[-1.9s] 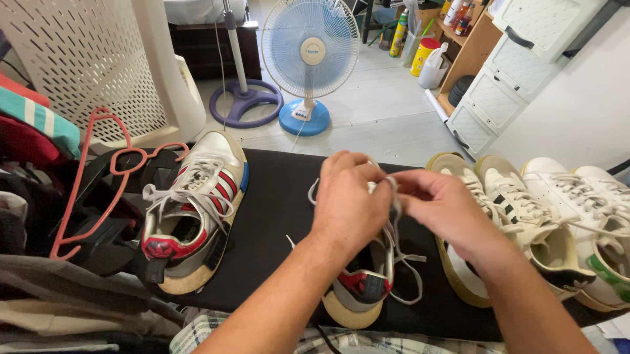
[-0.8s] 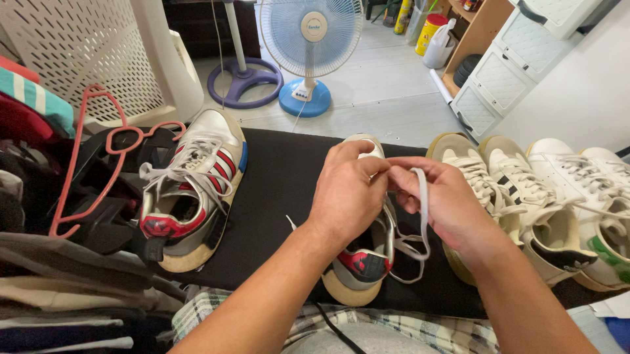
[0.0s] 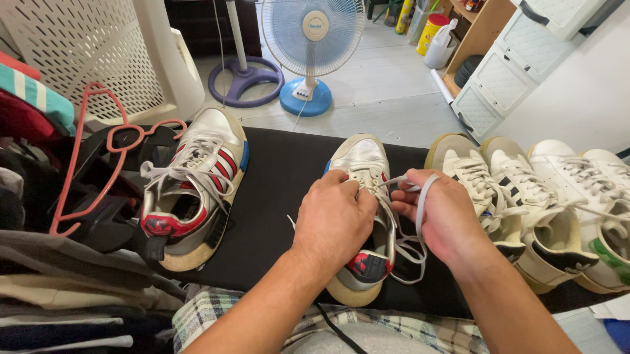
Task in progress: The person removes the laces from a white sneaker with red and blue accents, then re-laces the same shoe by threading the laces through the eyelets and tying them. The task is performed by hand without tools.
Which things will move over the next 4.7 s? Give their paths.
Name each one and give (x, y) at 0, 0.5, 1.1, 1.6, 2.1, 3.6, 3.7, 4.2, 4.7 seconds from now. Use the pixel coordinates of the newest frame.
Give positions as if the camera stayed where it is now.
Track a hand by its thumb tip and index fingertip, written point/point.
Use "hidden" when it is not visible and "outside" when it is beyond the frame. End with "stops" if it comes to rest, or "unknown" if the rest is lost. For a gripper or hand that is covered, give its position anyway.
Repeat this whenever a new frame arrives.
white sneaker with red and blue accents: (364, 216) (360, 216) (365, 222) (363, 222) (373, 227) (360, 223) (366, 223) (359, 222) (369, 224)
light grey shoelace: (418, 216) (416, 231) (389, 215) (387, 200) (398, 211) (350, 202) (378, 198) (337, 215) (375, 196)
left hand: (366, 190)/(357, 197) (352, 185)/(344, 169) (363, 185)/(361, 178) (351, 174)/(349, 171) (385, 196)/(387, 186) (323, 179)/(314, 167) (364, 189)/(357, 176) (312, 178)/(304, 179) (373, 207)/(372, 192)
right hand: (414, 173)/(409, 179) (459, 147)/(450, 151) (375, 220)/(395, 202) (396, 211)/(392, 187) (398, 211)/(386, 191) (395, 216)/(385, 198) stops

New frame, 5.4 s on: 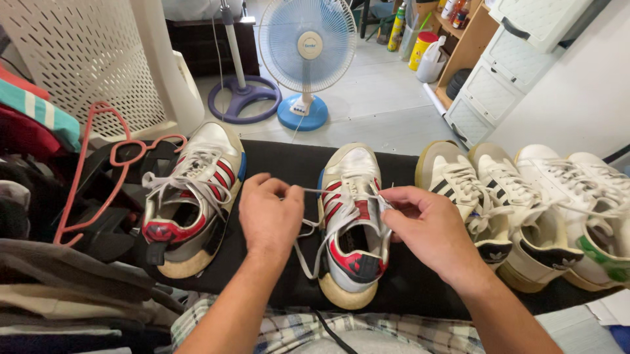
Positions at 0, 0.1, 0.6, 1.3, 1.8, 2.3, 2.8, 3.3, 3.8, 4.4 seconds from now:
light grey shoelace: (320, 197) (320, 199) (293, 214) (355, 205) (345, 207) (293, 219) (309, 228) (342, 211) (364, 208) (376, 206)
left hand: (293, 188)/(288, 193) (293, 197)/(288, 203) (375, 202)/(376, 196) (343, 190)/(338, 184) (331, 183)/(324, 186) (370, 206)/(369, 194) (288, 184)/(280, 171) (334, 214)/(333, 206) (342, 220)/(332, 196) (334, 218)/(321, 206)
right hand: (385, 214)/(378, 197) (385, 213)/(378, 196) (388, 216)/(380, 198) (386, 216)/(379, 198) (387, 215)/(379, 200) (389, 216)/(382, 195) (383, 215)/(389, 189) (351, 217)/(358, 210) (383, 199)/(371, 194) (406, 173)/(406, 167)

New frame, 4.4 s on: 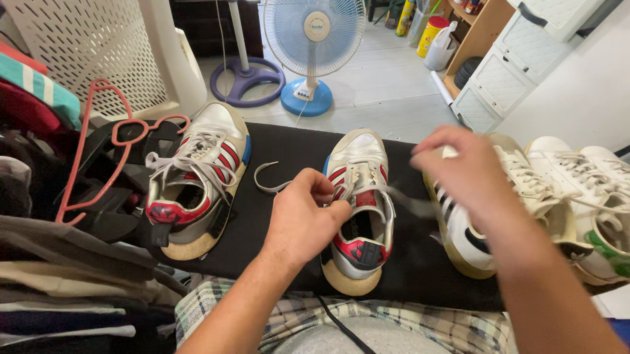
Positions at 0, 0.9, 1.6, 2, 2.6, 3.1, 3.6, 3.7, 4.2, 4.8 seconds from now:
light grey shoelace: (384, 194) (349, 197) (346, 191) stops
left hand: (342, 205)/(328, 191) (342, 193)/(336, 193) (340, 188)/(333, 190) (340, 187)/(335, 186) (345, 188)/(339, 191) (340, 186)/(330, 187) stops
right hand: (417, 160)/(417, 155) (355, 200)/(356, 192) (354, 197)/(353, 190) (354, 197)/(354, 186) (351, 200)/(360, 198) (353, 200)/(358, 193) (350, 197)/(354, 195) (351, 197)/(353, 195) stops

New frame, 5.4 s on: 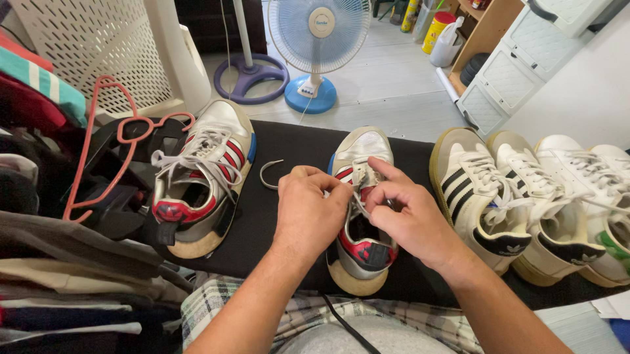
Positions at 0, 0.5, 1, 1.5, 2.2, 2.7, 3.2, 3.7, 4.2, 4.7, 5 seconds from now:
light grey shoelace: (358, 202) (357, 197) (357, 197) (356, 198) (357, 193) (364, 202) (388, 203) (354, 194) (382, 198) (353, 195) (379, 200)
right hand: (369, 209)/(367, 209) (370, 201)/(367, 201) (363, 204)/(365, 201) (369, 196)/(367, 191) (364, 196)/(367, 187) (372, 190)/(371, 190) (428, 177)/(426, 167) (360, 194)/(362, 186) (420, 179)/(421, 176) (356, 196)/(360, 187) (406, 178)/(401, 175)

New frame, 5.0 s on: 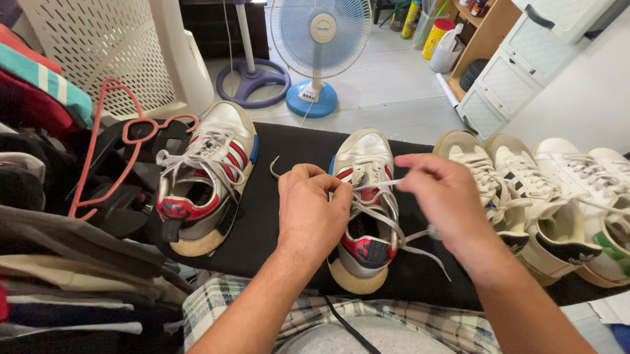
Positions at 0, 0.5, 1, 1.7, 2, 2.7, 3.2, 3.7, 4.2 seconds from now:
light grey shoelace: (379, 202) (377, 212) (357, 196) (382, 214) (355, 198) (381, 215) (384, 206) (368, 207) (388, 207)
right hand: (406, 180)/(401, 177) (380, 192)/(384, 164) (361, 196)/(364, 188) (394, 182)/(398, 171) (362, 194)/(363, 188) (387, 186)/(392, 172) (405, 182)/(407, 184) (372, 192)/(378, 177) (404, 184)/(407, 184)

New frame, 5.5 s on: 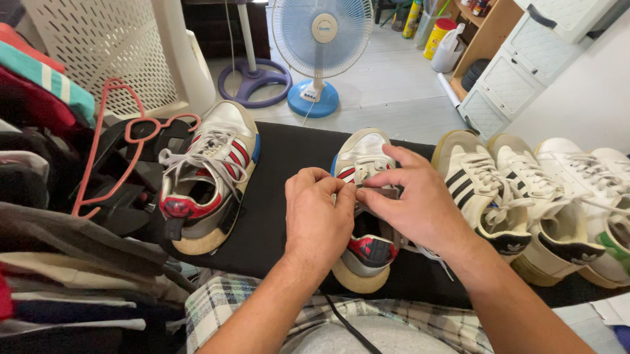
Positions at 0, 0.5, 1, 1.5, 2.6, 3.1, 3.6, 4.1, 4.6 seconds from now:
light grey shoelace: (360, 195) (357, 192) (358, 197) (360, 201) (397, 211) (377, 210) (370, 209) (363, 196) (354, 191)
left hand: (351, 187)/(345, 191) (353, 207)/(337, 175) (355, 209)/(350, 180) (355, 209)/(352, 183) (350, 206)/(343, 173) (353, 193)/(348, 189) (360, 199)/(355, 199) (355, 180)/(343, 182) (339, 170)/(344, 150)
right hand: (365, 195)/(367, 181) (364, 198)/(366, 187) (369, 196)/(370, 190) (372, 195)/(375, 190) (444, 167)/(452, 149) (383, 201)/(387, 189) (369, 201)/(369, 189) (368, 202)/(370, 195) (361, 193)/(365, 193)

